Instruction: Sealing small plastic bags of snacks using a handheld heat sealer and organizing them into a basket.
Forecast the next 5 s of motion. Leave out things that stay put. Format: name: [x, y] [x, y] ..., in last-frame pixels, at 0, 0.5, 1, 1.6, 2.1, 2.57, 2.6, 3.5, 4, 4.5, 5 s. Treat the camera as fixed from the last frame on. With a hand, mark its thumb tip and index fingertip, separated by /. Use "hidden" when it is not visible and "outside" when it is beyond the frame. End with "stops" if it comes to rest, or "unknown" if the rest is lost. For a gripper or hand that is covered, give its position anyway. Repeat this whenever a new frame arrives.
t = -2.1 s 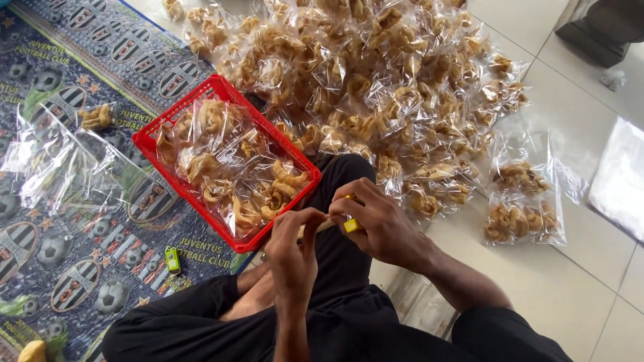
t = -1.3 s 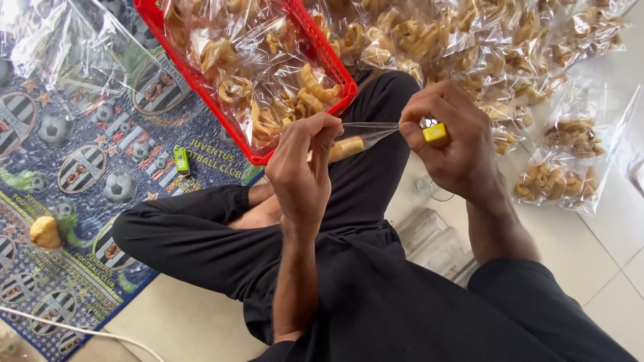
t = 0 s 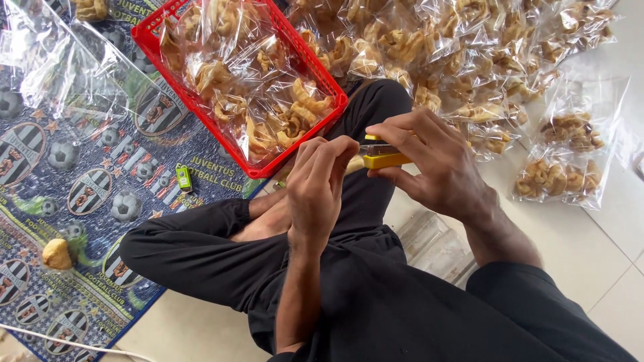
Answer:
yellow handheld sealer: [384, 154] [384, 154] [383, 154] [418, 149] [436, 124] [450, 107] [434, 115] [341, 190] [378, 153] [424, 137] [435, 136]
small clear snack bag: [355, 161] [357, 160] [357, 160] [361, 151] [381, 146] [458, 25] stops
small clear bag with curved crackers: [308, 103] [308, 103] [308, 103] [308, 103] [308, 103] [308, 103] [308, 103] [306, 107] [301, 102] [364, 149] [374, 162]
left hand: [356, 151]/[353, 143] [358, 152]/[356, 143] [358, 153]/[356, 145] [349, 142]/[354, 143] [363, 141]/[357, 126] [294, 122]/[290, 119] [293, 120]/[288, 114] [288, 100]/[267, 101] [295, 112]/[299, 109] [337, 132]/[339, 129] [347, 137]/[348, 132]
right hand: [371, 173]/[372, 131] [373, 172]/[373, 137] [374, 168]/[372, 139] [378, 161]/[388, 117] [415, 116]/[418, 101] [435, 94]/[439, 84] [422, 105]/[421, 95] [330, 192]/[319, 174] [353, 150]/[359, 149] [389, 138]/[389, 133] [395, 139]/[397, 128]

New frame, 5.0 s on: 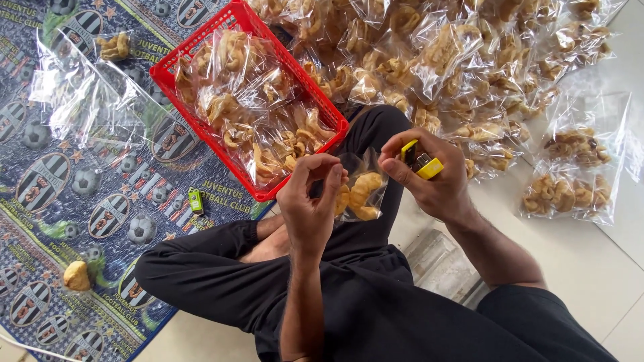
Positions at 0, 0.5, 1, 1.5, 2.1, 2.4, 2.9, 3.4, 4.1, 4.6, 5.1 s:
yellow handheld sealer: [423, 161] [424, 158] [428, 160] [418, 163] [418, 164] [416, 168] [414, 169] [416, 166] [412, 169] [397, 191] [394, 189]
small clear bag with curved crackers: [359, 191] [361, 198] [365, 207] [362, 200] [362, 218] [355, 216] [349, 213] [348, 209] [343, 196] [357, 196] [344, 192]
left hand: [338, 166]/[339, 161] [337, 169]/[339, 164] [335, 170]/[336, 165] [340, 172]/[341, 169] [334, 175]/[338, 170] [333, 174]/[335, 172] [324, 174]/[329, 170] [326, 175]/[331, 169] [326, 175]/[319, 165] [357, 182]/[361, 179] [362, 182]/[361, 176]
right hand: [385, 165]/[387, 154] [387, 164]/[388, 154] [396, 166]/[390, 153] [386, 168]/[385, 159] [386, 170]/[383, 162] [385, 173]/[381, 166] [382, 174]/[379, 166] [383, 171]/[381, 164] [381, 165]/[380, 161] [370, 183]/[369, 174] [370, 183]/[367, 173]

